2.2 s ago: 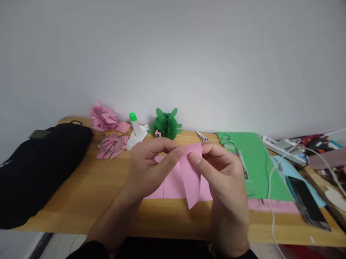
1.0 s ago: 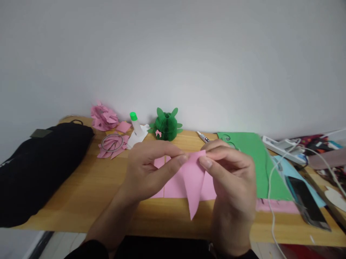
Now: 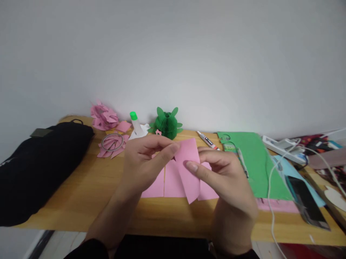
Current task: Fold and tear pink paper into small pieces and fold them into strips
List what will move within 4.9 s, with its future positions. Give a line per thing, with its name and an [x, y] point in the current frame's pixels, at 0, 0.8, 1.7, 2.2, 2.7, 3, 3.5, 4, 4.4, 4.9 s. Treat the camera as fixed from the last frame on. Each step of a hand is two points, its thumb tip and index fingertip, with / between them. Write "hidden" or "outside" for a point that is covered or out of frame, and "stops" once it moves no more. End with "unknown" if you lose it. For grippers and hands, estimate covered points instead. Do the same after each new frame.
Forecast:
folded pink paper strip: [189, 169] [185, 171] [185, 160] [182, 155] [188, 158] [189, 155] [197, 180] [215, 247] [223, 258] [209, 242]
left hand: [175, 145]/[178, 151] [172, 140]/[173, 148] [171, 137]/[174, 144] [168, 133]/[171, 139] [171, 136]/[175, 144] [171, 135]/[175, 140] [180, 161]/[184, 166] [191, 195]/[195, 207] [171, 186]/[173, 197] [194, 202]/[180, 212]
right hand: [186, 165]/[193, 180] [188, 157]/[190, 169] [184, 156]/[191, 169] [186, 154]/[188, 165] [190, 146]/[188, 148] [195, 145]/[192, 147] [197, 163]/[195, 172] [206, 202]/[201, 216] [217, 210]/[217, 231] [208, 204]/[209, 219]

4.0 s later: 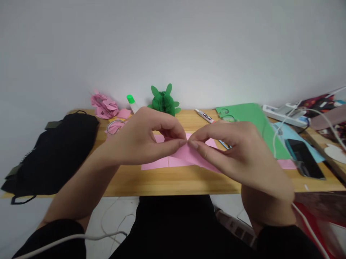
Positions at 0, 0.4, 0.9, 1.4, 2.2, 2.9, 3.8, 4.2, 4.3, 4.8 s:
folded pink paper strip: [194, 154] [201, 164] [193, 162] [177, 151] [180, 163] [200, 145] stops
pink paper sheet: [155, 163] [155, 163] [155, 163] [155, 163] [155, 163] [155, 151] [155, 149] [161, 167] [163, 170] [171, 118]
left hand: [181, 140]/[185, 148] [163, 134]/[166, 142] [186, 147]/[175, 157] [167, 143]/[164, 151] [174, 159]/[171, 166] [154, 159]/[151, 144] [148, 155]/[141, 141] [153, 157]/[165, 165] [159, 159]/[168, 165] [175, 116]/[170, 107]
right hand: [194, 142]/[191, 154] [204, 148]/[205, 162] [199, 150]/[199, 160] [212, 151]/[212, 157] [200, 165]/[200, 174] [202, 149]/[202, 148] [163, 157]/[160, 155] [178, 167]/[173, 166] [179, 169]/[173, 168] [194, 104]/[188, 108]

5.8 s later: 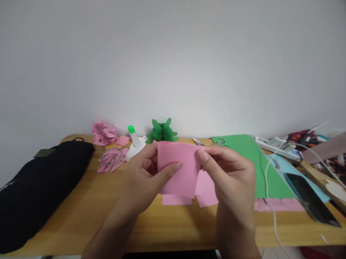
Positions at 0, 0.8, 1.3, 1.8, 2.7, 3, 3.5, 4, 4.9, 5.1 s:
pink paper sheet: [179, 169] [176, 169] [177, 173] [176, 171] [178, 176] [180, 175] [180, 171] [184, 176] [177, 168] [178, 168]
left hand: [182, 163]/[177, 148] [180, 163]/[179, 167] [189, 169]/[188, 173] [189, 171]/[187, 174] [186, 167]/[185, 171] [183, 165]/[183, 162] [170, 152]/[170, 154] [168, 149]/[169, 153] [167, 147]/[168, 151] [165, 146]/[167, 152]
right hand: [199, 154]/[199, 153] [195, 151]/[189, 149] [195, 159]/[194, 160] [196, 159]/[193, 161] [194, 155]/[193, 157] [196, 154]/[194, 156] [200, 152]/[196, 154] [199, 153]/[197, 155] [199, 149]/[201, 158] [200, 148]/[201, 157]

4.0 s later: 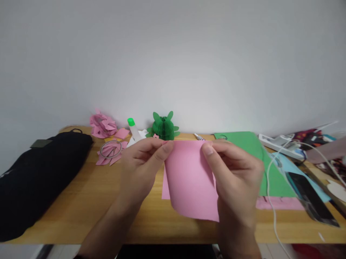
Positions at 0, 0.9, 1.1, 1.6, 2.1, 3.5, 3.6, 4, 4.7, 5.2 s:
pink paper sheet: [191, 179] [184, 166] [184, 165] [187, 149] [184, 152] [187, 189] [187, 189] [181, 182] [184, 193] [199, 170]
left hand: [170, 144]/[170, 149] [168, 142]/[170, 146] [166, 141]/[168, 147] [174, 142]/[173, 145] [167, 138]/[169, 140] [181, 167]/[183, 178] [181, 167]/[183, 178] [175, 164]/[175, 174] [182, 165]/[186, 173] [171, 165]/[177, 173]
right hand: [204, 149]/[201, 151] [203, 145]/[205, 155] [204, 144]/[205, 154] [210, 141]/[208, 148] [212, 141]/[208, 149] [198, 168]/[196, 174] [200, 168]/[198, 174] [219, 153]/[220, 157] [198, 161]/[201, 168] [221, 153]/[223, 155]

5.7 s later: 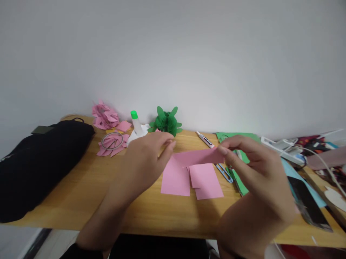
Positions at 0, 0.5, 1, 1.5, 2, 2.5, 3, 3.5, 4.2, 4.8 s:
pink paper sheet: [199, 157] [200, 155] [199, 148] [187, 151] [176, 176] [181, 201] [181, 202] [181, 203] [209, 214] [204, 180]
pink paper half sheet: hidden hidden hidden hidden hidden hidden hidden hidden [170, 204] [172, 182]
left hand: [172, 146]/[173, 151] [179, 144]/[183, 150] [179, 143]/[176, 131] [210, 179]/[211, 160] [166, 172]/[163, 153] [166, 193]/[173, 188] [170, 191]/[177, 184] [170, 191]/[177, 183] [170, 190]/[177, 183] [176, 185]/[178, 176]
right hand: [221, 148]/[221, 153] [222, 144]/[217, 144] [214, 153]/[215, 163] [195, 164]/[204, 171] [196, 174]/[206, 183] [195, 196]/[201, 199] [194, 195]/[202, 203] [195, 197]/[203, 210] [211, 214]/[219, 230] [209, 177]/[207, 168]

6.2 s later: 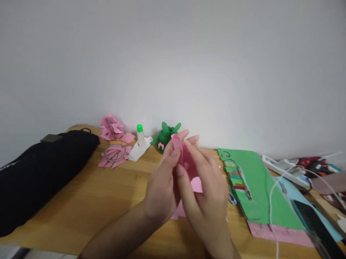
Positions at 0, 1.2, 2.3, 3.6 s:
pink paper sheet: [183, 160] [210, 185] [212, 194] [213, 201]
left hand: [181, 147]/[191, 136] [206, 174]/[210, 172] [207, 174]/[210, 175] [207, 172]/[211, 177]
right hand: [182, 169]/[183, 144] [211, 169]/[215, 163] [218, 170]/[218, 167] [217, 171]/[221, 170]

